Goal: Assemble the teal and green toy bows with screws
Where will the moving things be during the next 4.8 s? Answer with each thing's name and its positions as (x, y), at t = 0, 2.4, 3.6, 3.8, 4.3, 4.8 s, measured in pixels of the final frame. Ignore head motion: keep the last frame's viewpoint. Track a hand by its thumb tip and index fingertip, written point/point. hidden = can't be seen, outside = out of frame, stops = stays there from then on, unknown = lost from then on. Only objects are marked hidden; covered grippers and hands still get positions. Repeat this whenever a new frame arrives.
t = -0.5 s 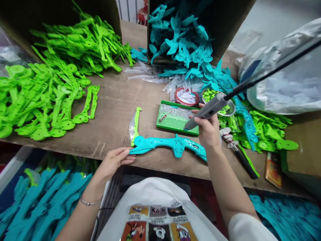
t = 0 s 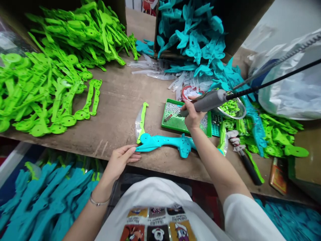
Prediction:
grey electric screwdriver: (206, 102) (163, 135) (217, 108) (213, 107) (225, 107) (290, 190)
teal and green toy bow: (184, 144) (179, 148) (172, 147) (172, 147) (172, 147) (168, 146)
left hand: (138, 148)/(138, 146) (134, 148)/(139, 149) (116, 145)/(112, 141) (114, 143)/(111, 138) (164, 158)/(166, 151) (206, 175)/(219, 155)
right hand: (186, 99)/(189, 99) (130, 144)/(133, 141) (197, 106)/(198, 105) (195, 105)/(196, 105) (204, 105)/(205, 103) (242, 176)/(244, 169)

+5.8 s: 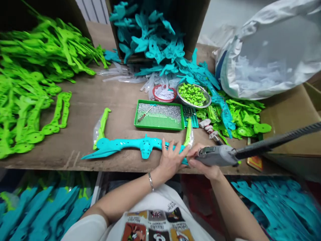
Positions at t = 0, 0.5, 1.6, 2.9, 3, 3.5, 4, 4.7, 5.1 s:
grey electric screwdriver: (216, 156) (222, 126) (225, 126) (220, 124) (219, 124) (217, 122) (215, 116) (199, 106) (201, 105)
small teal cover piece: hidden hidden (177, 125) (162, 147) (162, 147) (162, 146) hidden hidden hidden
left hand: (188, 164)/(190, 147) (153, 104)/(156, 106) (177, 123)/(176, 123) (163, 145)/(165, 147) (163, 145)/(164, 147) (164, 145)/(164, 148) (165, 152)/(166, 148) (164, 149)/(167, 146) (164, 153)/(168, 147)
right hand: (190, 161)/(191, 156) (194, 129)/(195, 124) (195, 128)/(196, 122) (190, 129)/(192, 123) (190, 129)/(191, 122) (188, 126)/(189, 122) (188, 118)/(190, 115) (181, 107)/(182, 105) (181, 105)/(185, 105)

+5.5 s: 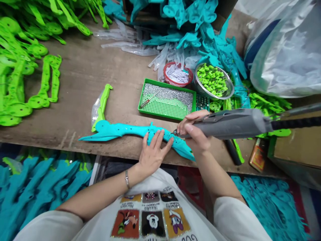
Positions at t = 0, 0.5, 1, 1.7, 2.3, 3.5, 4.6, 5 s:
grey electric screwdriver: (226, 125) (211, 128) (200, 122) (220, 94) (227, 111) (220, 92) (224, 116) (226, 130)
left hand: (165, 147)/(173, 138) (166, 147)/(172, 138) (166, 147)/(172, 138) (165, 147)/(172, 139) (165, 147)/(172, 139) (165, 147)/(172, 139) (176, 148)/(173, 139) (174, 148)/(173, 139)
right hand: (188, 125)/(190, 118) (178, 130)/(180, 124) (174, 126)/(175, 120) (197, 90)/(199, 90) (192, 110)/(194, 105) (196, 89)/(198, 88) unknown

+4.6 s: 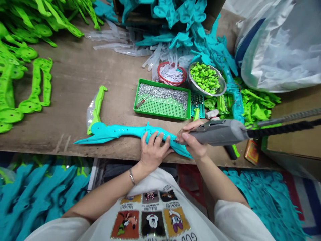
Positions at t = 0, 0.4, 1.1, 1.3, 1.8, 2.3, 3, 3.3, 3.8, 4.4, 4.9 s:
grey electric screwdriver: (217, 113) (219, 126) (217, 91) (214, 90) (214, 90) (246, 135) (240, 124) (226, 97) (215, 89) (206, 112) (170, 112)
teal and green toy bow: (147, 133) (147, 133) (147, 133) (147, 133) (147, 133) (147, 133) (148, 133) (155, 132) (155, 134) stops
left hand: (173, 146)/(169, 138) (171, 146)/(169, 138) (172, 147)/(170, 138) (172, 147)/(169, 137) (172, 147)/(169, 138) (173, 147)/(169, 138) (173, 147)/(170, 138) (174, 148)/(177, 138) (156, 147)/(148, 130) stops

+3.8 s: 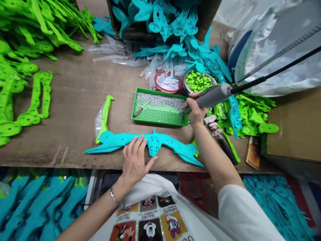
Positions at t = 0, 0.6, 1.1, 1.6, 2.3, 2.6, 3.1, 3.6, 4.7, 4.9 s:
grey electric screwdriver: (210, 98) (201, 123) (167, 122) (210, 98) (205, 97) (207, 96) (199, 146) (184, 142) (189, 92) (197, 93)
left hand: (155, 155)/(147, 139) (156, 156)/(149, 139) (155, 155)/(149, 139) (156, 156)/(148, 139) (156, 155)/(149, 138) (156, 156)/(150, 139) (155, 154)/(150, 140) (154, 153)/(151, 139) (154, 156)/(154, 147) (155, 156)/(154, 146)
right hand: (188, 97)/(191, 96) (170, 125)/(172, 119) (143, 133)/(147, 131) (183, 100)/(186, 96) (183, 96)/(186, 96) (186, 94)/(189, 93) (164, 151)/(164, 141) (154, 155)/(154, 149) (169, 93)/(173, 91) (171, 91)/(175, 90)

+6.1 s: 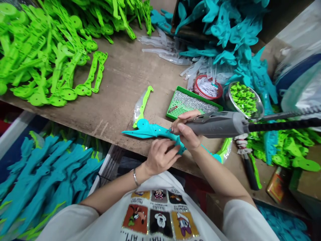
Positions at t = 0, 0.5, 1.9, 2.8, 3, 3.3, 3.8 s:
grey electric screwdriver: (213, 125) (225, 130) (193, 116) (230, 99) (236, 97) (224, 117) (193, 120)
left hand: (178, 152)/(180, 145) (169, 132)/(166, 133) (178, 152)/(180, 145) (181, 154)/(181, 140) (181, 154)/(181, 140) (181, 154)/(180, 142) (179, 154)/(179, 145)
right hand: (179, 125)/(182, 118) (186, 129)/(190, 121) (166, 125)/(170, 122) (206, 94)/(210, 94) (211, 92)/(214, 92) (187, 114)/(190, 108) (160, 123)/(162, 117)

